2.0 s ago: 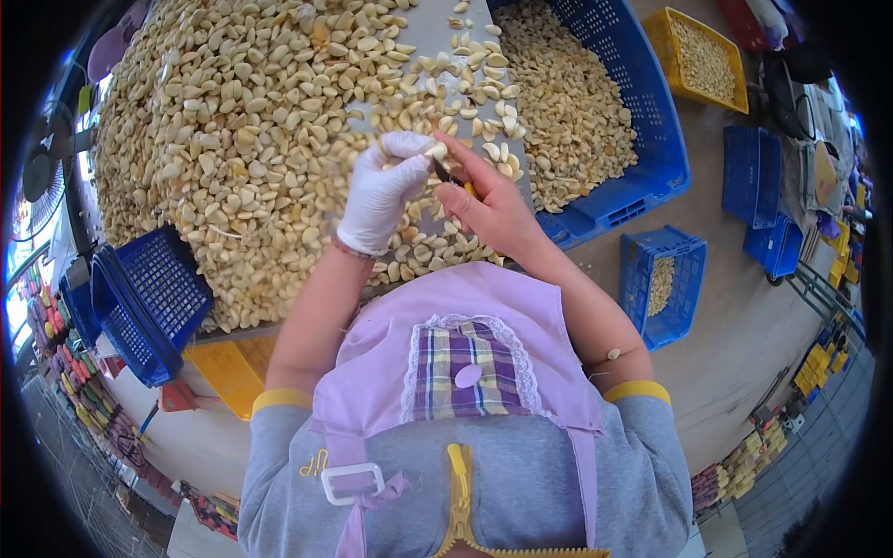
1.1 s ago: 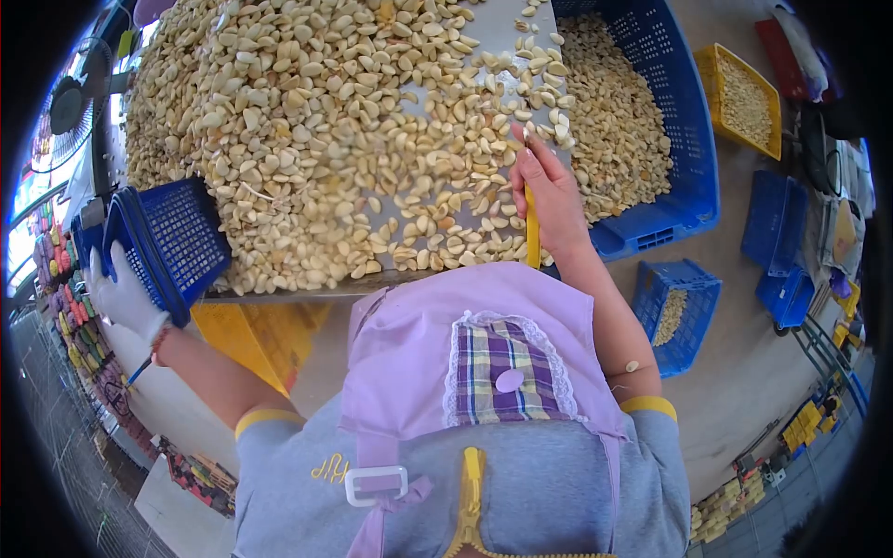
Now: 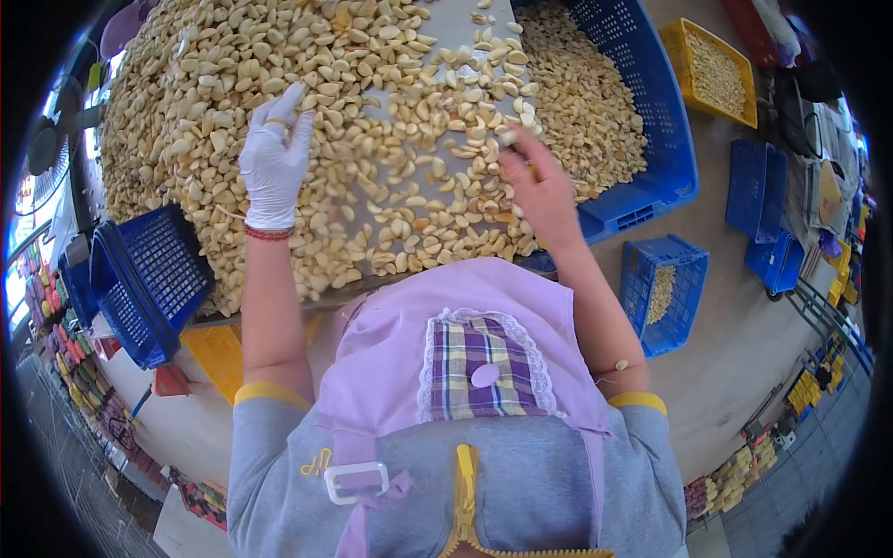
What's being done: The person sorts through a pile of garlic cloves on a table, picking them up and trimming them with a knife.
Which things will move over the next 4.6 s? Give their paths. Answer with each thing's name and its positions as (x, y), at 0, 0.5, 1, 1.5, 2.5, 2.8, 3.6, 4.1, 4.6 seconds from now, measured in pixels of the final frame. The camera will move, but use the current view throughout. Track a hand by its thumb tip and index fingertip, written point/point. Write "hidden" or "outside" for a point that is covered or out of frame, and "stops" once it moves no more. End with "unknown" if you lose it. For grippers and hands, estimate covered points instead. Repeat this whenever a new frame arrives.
yellow-handled knife: (534, 179) (583, 171) (516, 152) (612, 132) (459, 192) (477, 210) (476, 181) (492, 198) (491, 185)
pale garlic clove: hidden hidden hidden hidden (414, 154) (418, 172) hidden hidden hidden
left hand: (315, 114)/(306, 88) (359, 113)/(334, 90) (383, 105)/(364, 78) (348, 121)/(341, 106) (406, 170)/(399, 145) (405, 182)/(398, 160) (386, 123)/(403, 121) (389, 128)/(404, 118) (410, 116)/(414, 106)
right hand: (506, 162)/(506, 132) (541, 144)/(533, 115) (481, 132)/(486, 97) (591, 116)/(604, 97) (422, 200)/(432, 135) (443, 177)/(437, 139) (444, 177)/(446, 135) (460, 163)/(450, 136) (456, 169)/(457, 130)

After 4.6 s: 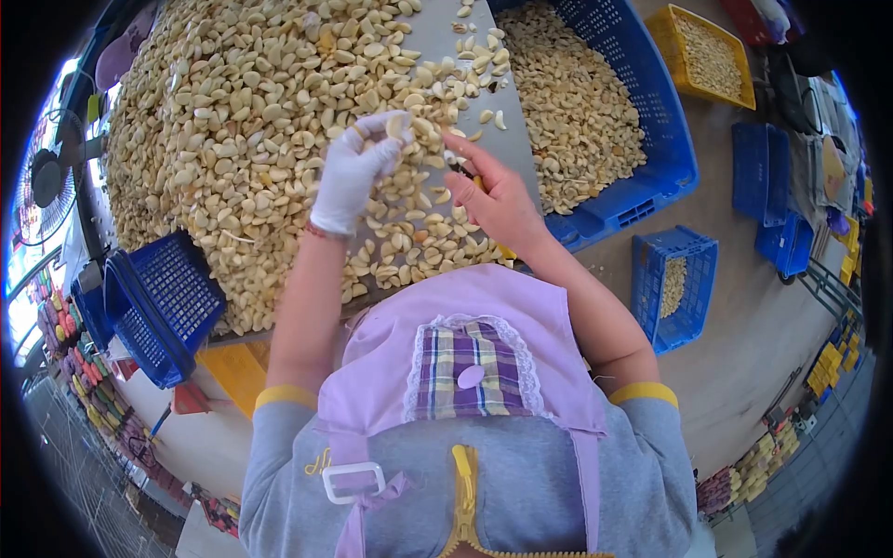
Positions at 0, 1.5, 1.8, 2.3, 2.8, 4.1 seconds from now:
yellow-handled knife: (481, 195) (461, 195) (481, 215) (482, 199) (480, 209) (484, 201)
left hand: (397, 134)/(401, 123) (415, 186)/(412, 183) (346, 141)/(363, 129) (385, 135)/(387, 125) (355, 139)/(377, 122) (367, 103)/(356, 86)
right hand: (445, 183)/(445, 143) (428, 203)/(419, 158) (446, 177)/(433, 153) (444, 183)/(444, 143) (450, 171)/(437, 145) (453, 163)/(445, 133)

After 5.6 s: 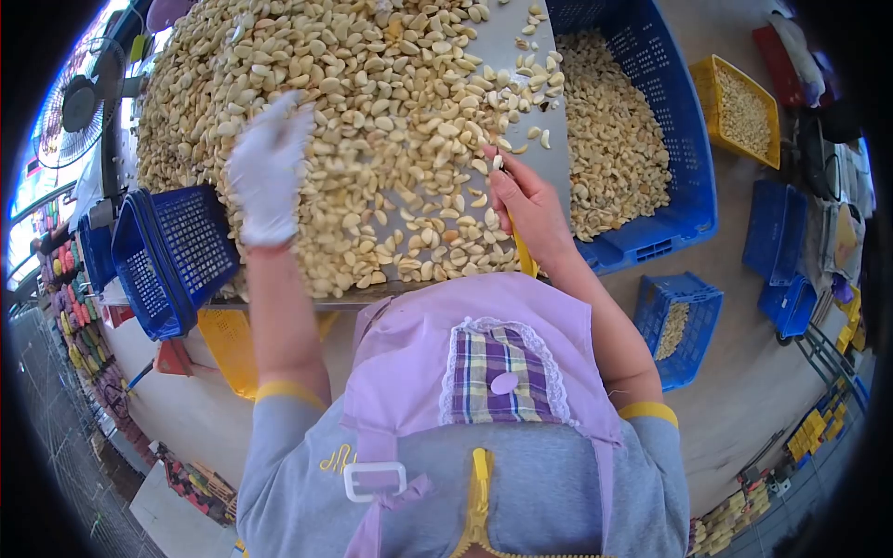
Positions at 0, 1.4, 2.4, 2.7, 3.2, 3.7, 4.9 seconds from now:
yellow-handled knife: (515, 220) (508, 209) (534, 218) (528, 219) (538, 218) (544, 216) (547, 211)
left hand: (302, 116)/(287, 100) (467, 176)/(477, 174) (433, 183)/(450, 182) (462, 121)/(465, 109) (476, 135)/(472, 130) (497, 141)/(491, 135) (515, 72)/(508, 70)
right hand: (495, 177)/(487, 153) (478, 207)/(488, 157) (507, 183)/(500, 152) (516, 173)/(507, 149) (527, 169)/(520, 146) (533, 169)/(526, 146) (544, 166)/(534, 141)

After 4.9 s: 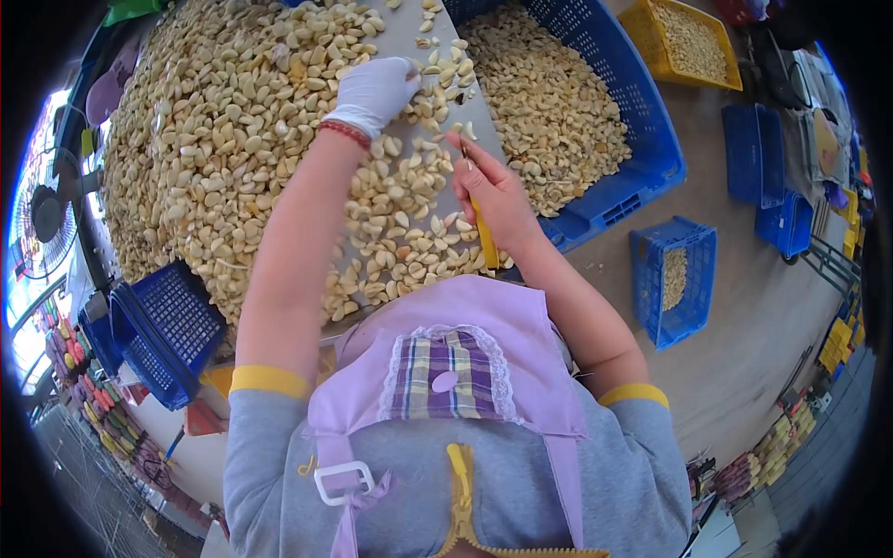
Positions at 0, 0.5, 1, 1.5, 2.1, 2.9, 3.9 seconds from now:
left hand: (417, 75)/(413, 75) (340, 56)/(362, 54) (352, 84)/(365, 85) (411, 92)/(399, 80) (309, 78)/(330, 81) (346, 107)/(342, 85) (382, 160)/(389, 152)
right hand: (461, 165)/(449, 140) (456, 158)/(444, 137) (469, 155)/(457, 135) (464, 156)/(454, 137) (461, 154)/(452, 135) (459, 156)/(448, 138) (434, 183)/(424, 153)

